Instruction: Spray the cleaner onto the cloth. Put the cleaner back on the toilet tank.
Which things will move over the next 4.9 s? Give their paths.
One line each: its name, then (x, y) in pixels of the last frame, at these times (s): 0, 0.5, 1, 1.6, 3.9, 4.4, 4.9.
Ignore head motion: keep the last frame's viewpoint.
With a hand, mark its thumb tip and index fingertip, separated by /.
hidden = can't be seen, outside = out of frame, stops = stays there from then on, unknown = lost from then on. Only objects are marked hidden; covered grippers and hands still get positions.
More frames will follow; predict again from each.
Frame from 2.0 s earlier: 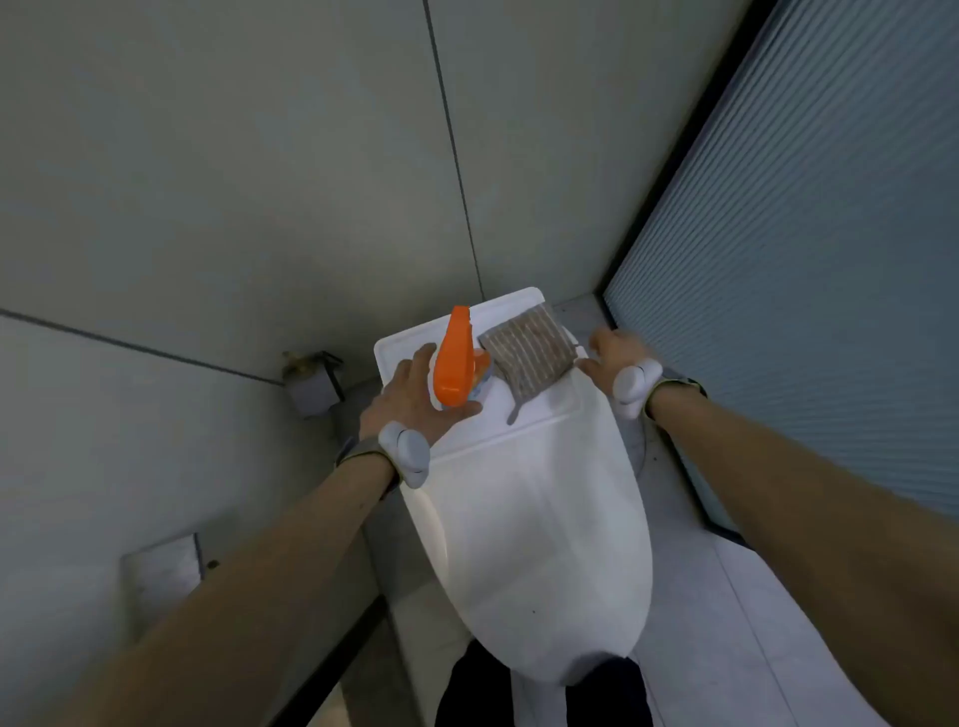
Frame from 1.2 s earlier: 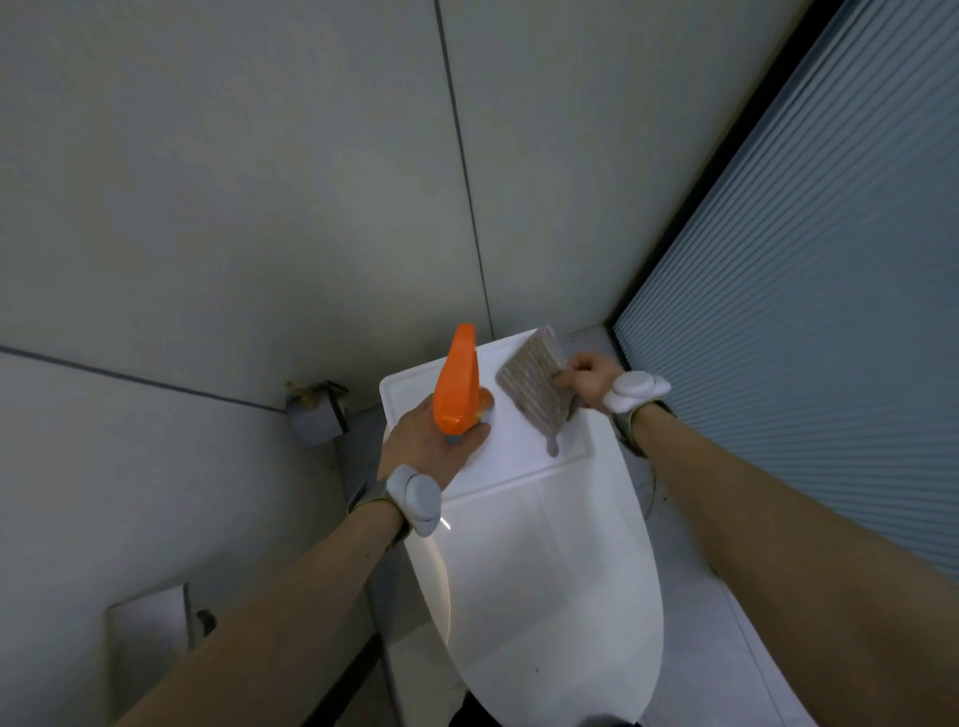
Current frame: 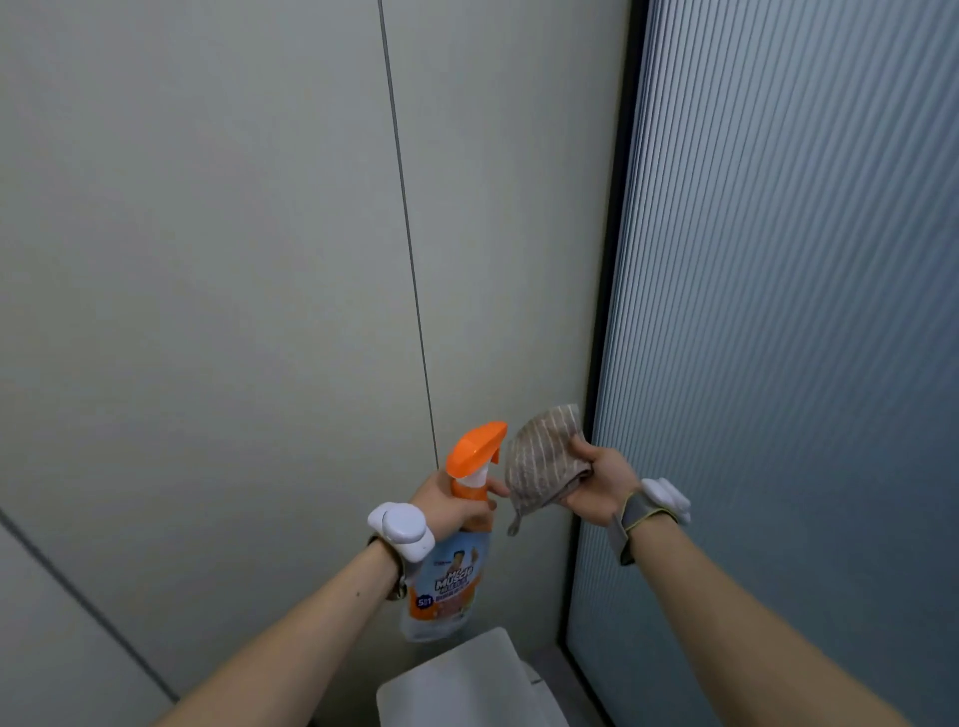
cleaner spray bottle with orange trigger: (454, 546) (435, 560) (426, 569) (428, 583) (450, 688) (451, 700) (451, 700)
brown striped cloth: (544, 459) (537, 454) (535, 453) (543, 454) (563, 620) (584, 566) (685, 486)
left hand: (491, 516)/(505, 481) (493, 510)/(484, 497) (488, 523)/(471, 514) (491, 541)/(474, 529) (462, 695)/(448, 656) (396, 650)/(388, 618) (515, 523)/(514, 506)
right hand: (569, 441)/(538, 447) (571, 431)/(530, 440) (568, 429)/(523, 438) (591, 434)/(533, 437) (582, 601)/(560, 609) (622, 545)/(584, 551) (717, 498)/(698, 480)

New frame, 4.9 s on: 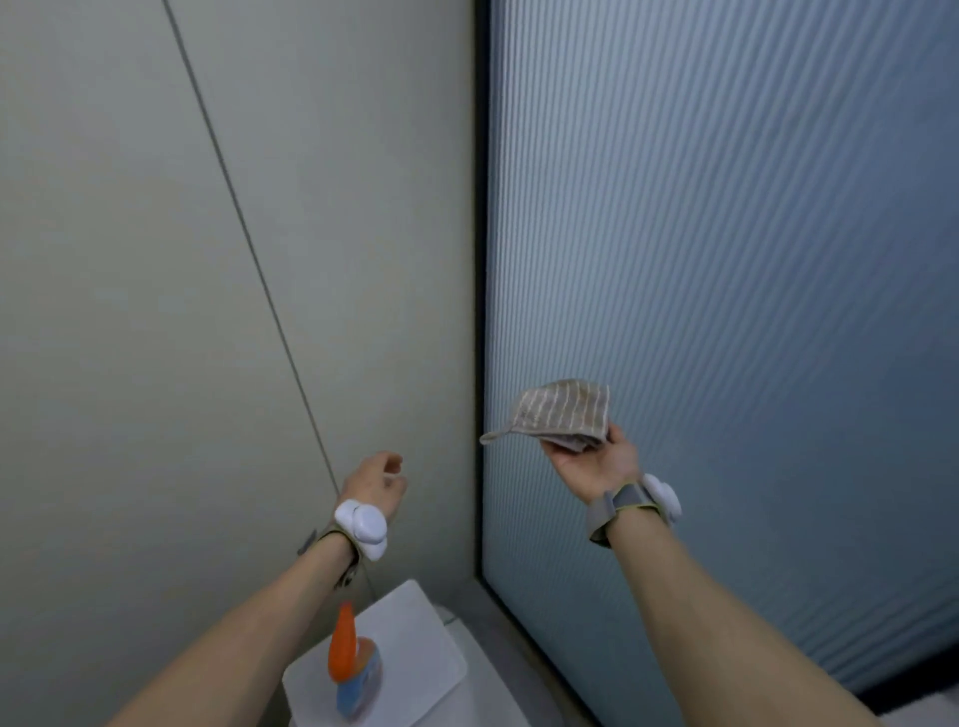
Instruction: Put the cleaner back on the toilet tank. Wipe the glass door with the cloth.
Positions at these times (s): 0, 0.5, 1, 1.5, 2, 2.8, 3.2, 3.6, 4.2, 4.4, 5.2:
brown striped cloth: (562, 414) (635, 323) (672, 252) (682, 211) (717, 173) (707, 150) (672, 165) (620, 257) (590, 239) (574, 321) (654, 179)
left hand: (399, 477)/(398, 459) (448, 406)/(445, 393) (462, 321)/(463, 309) (482, 307)/(488, 293) (509, 295)/(513, 261) (547, 243)/(565, 218) (524, 244)/(547, 223) (518, 266)/(538, 251) (496, 279)/(511, 269) (494, 293)/(508, 281) (553, 211)/(557, 123)
right hand: (595, 420)/(576, 406) (653, 334)/(651, 321) (683, 268)/(683, 242) (687, 214)/(724, 177) (690, 210)/(708, 133) (656, 211)/(645, 139) (635, 223)/(613, 158) (610, 304)/(562, 252) (576, 286)/(542, 235) (572, 348)/(528, 320) (625, 231)/(603, 170)

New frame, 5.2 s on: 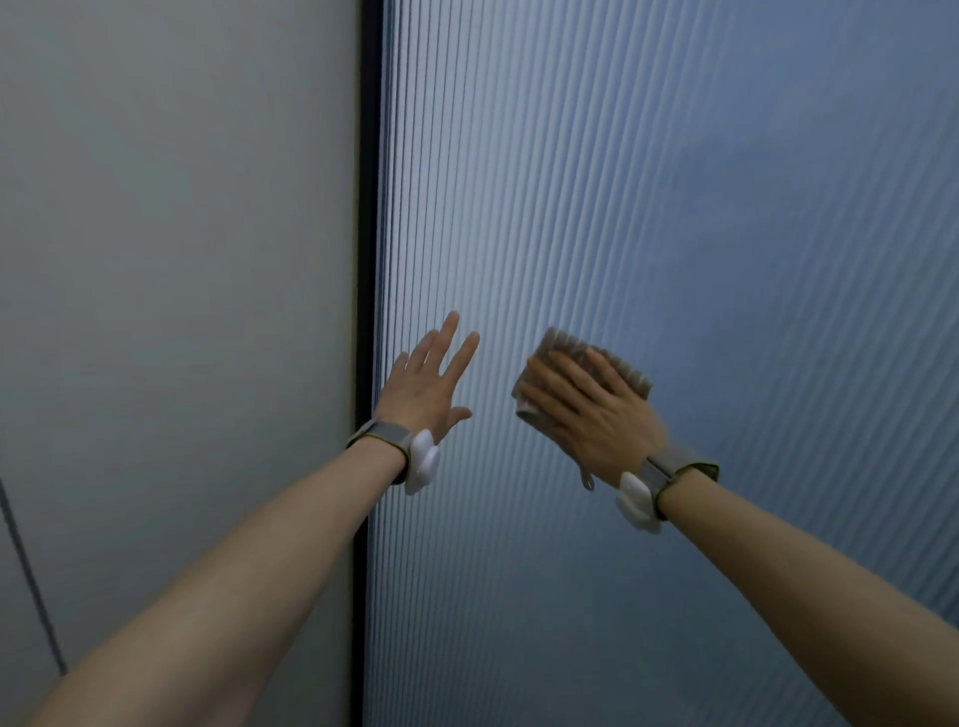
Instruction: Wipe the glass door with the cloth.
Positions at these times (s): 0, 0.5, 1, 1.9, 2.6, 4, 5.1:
brown striped cloth: (578, 387) (666, 281) (763, 230) (774, 311) (767, 267) (911, 223) (879, 351)
left hand: (472, 407)/(472, 327) (520, 381)/(543, 291) (543, 371)/(578, 287) (580, 389)/(628, 265) (581, 397)/(627, 278) (664, 358)/(655, 330) (817, 356)/(861, 316)
right hand: (556, 431)/(529, 376) (619, 331)/(606, 274) (708, 284)/(691, 224) (724, 358)/(708, 294) (712, 321)/(699, 253) (833, 280)/(831, 204) outside

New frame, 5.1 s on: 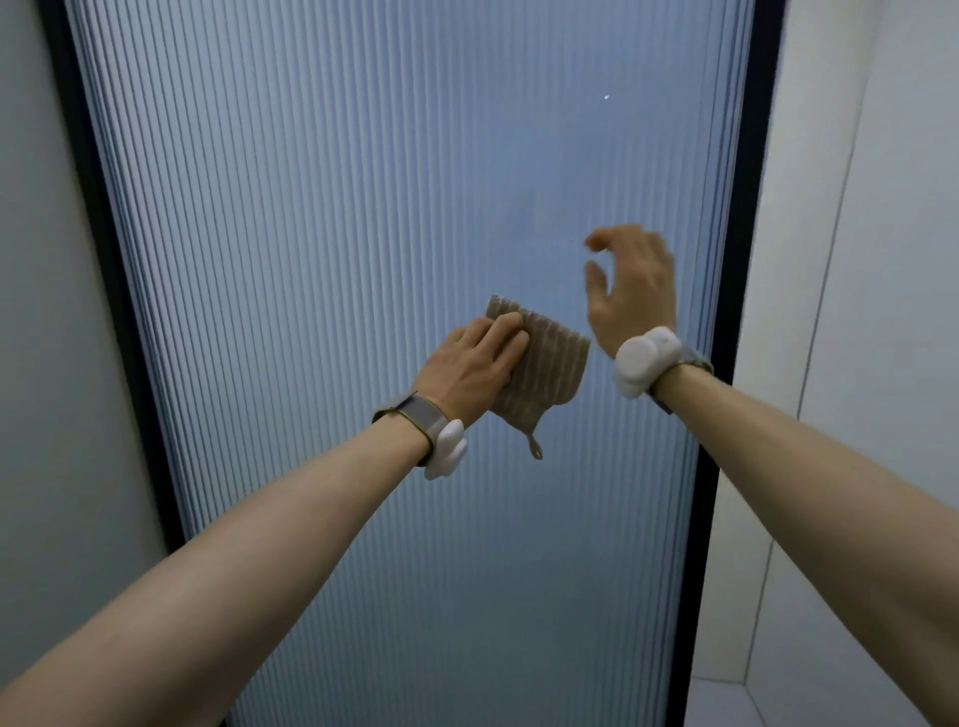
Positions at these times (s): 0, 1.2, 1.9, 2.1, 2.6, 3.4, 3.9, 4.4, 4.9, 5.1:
brown striped cloth: (533, 360) (603, 285) (619, 345) (622, 328) (641, 275) (634, 257) (610, 395) (616, 366) (611, 467) (623, 371)
left hand: (499, 372)/(516, 337) (604, 316)/(634, 279) (628, 387)/(669, 350) (630, 371)/(672, 328) (660, 317)/(698, 276) (655, 298)/(686, 258) (622, 431)/(660, 392) (636, 406)/(666, 362) (623, 497)/(663, 466) (643, 410)/(671, 367)
right hand: (596, 268)/(592, 248) (736, 186)/(745, 187) (747, 198)/(708, 217) (744, 213)/(707, 236) (743, 226)/(748, 192) (721, 251)/(759, 199) (712, 303)/(744, 245) (708, 349)/(728, 296) (701, 403)/(728, 352) (705, 401)/(732, 350)

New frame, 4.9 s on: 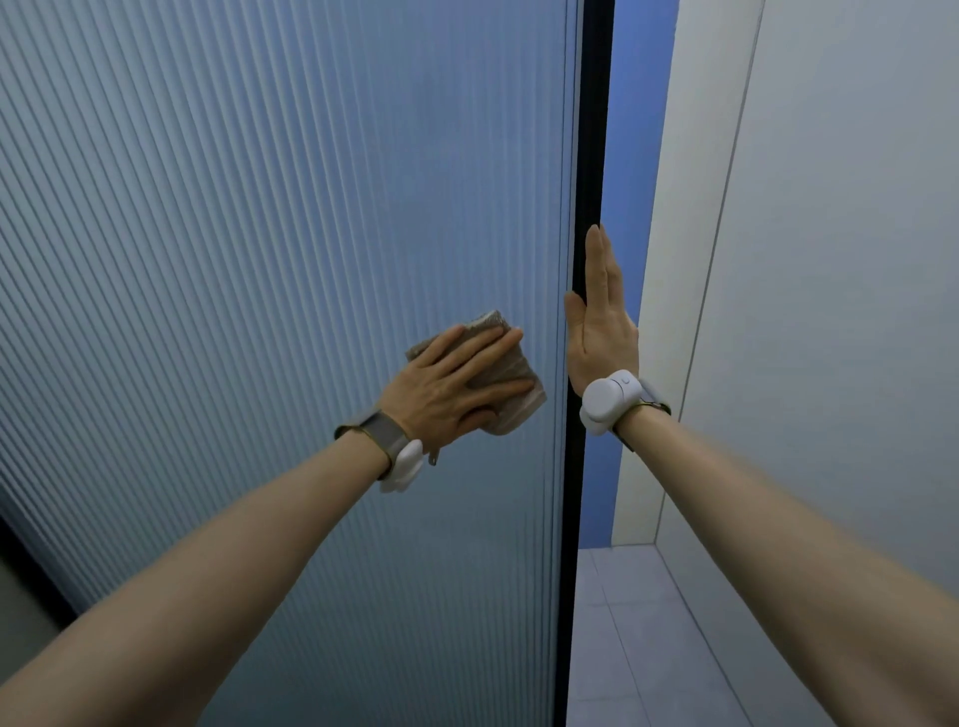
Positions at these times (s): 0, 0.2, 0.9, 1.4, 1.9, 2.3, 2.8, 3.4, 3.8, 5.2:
brown striped cloth: (479, 373) (479, 261) (484, 389) (488, 327) (489, 322) (493, 401) (486, 263) (468, 190) (348, 200) (350, 259)
left hand: (495, 404)/(533, 367) (506, 306)/(534, 252) (492, 416)/(534, 380) (504, 366)/(545, 323) (507, 359)/(542, 311) (500, 431)/(544, 396) (497, 309)/(539, 253) (485, 246)/(525, 182) (376, 246)/(391, 178) (367, 302)/(390, 241)
right hand: (571, 293)/(596, 229) (573, 290)/(599, 226) (573, 296)/(594, 236) (573, 296)/(595, 238) (574, 296)/(597, 239) (574, 299)/(594, 240) (582, 244)/(597, 182) (564, 167)/(584, 90) (564, 163)/(586, 85) (455, 225)/(461, 201)

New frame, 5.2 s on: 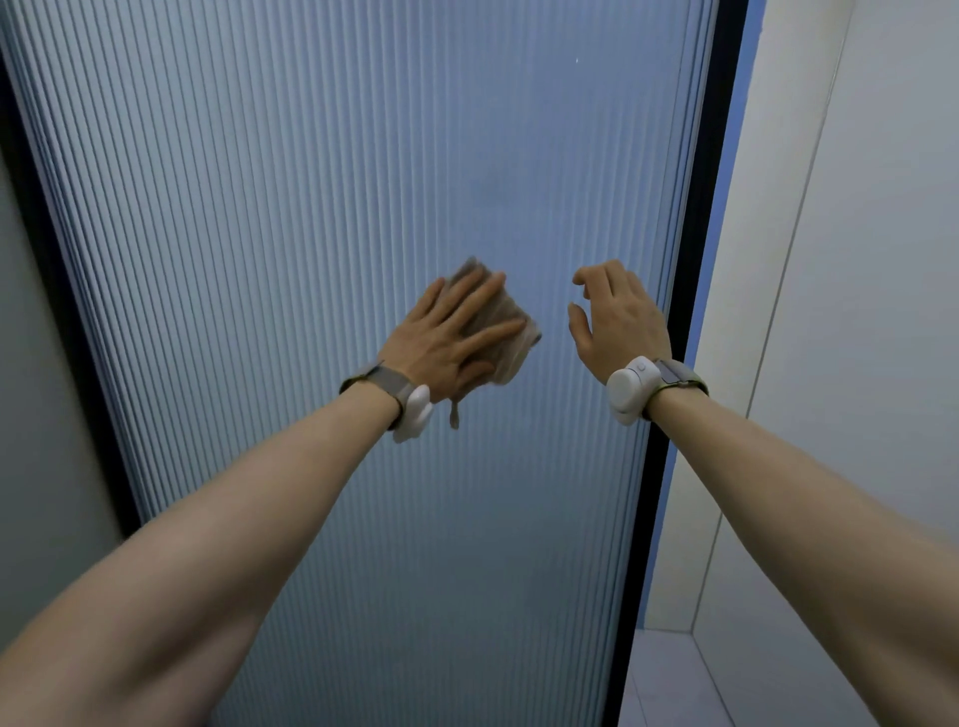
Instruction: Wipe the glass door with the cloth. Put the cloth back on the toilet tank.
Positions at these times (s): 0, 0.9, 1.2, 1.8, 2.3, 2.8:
brown striped cloth: (481, 324) (488, 427) (492, 431) (456, 516) (327, 682) outside
left hand: (490, 359)/(515, 312) (490, 463)/(525, 424) (475, 467)/(525, 427) (452, 478)/(450, 467) (310, 638)/(310, 624) outside
right hand: (574, 305)/(579, 286) (569, 346)/(576, 326) (565, 369)/(573, 345) (463, 476)/(474, 476) (339, 618)/(353, 611) outside

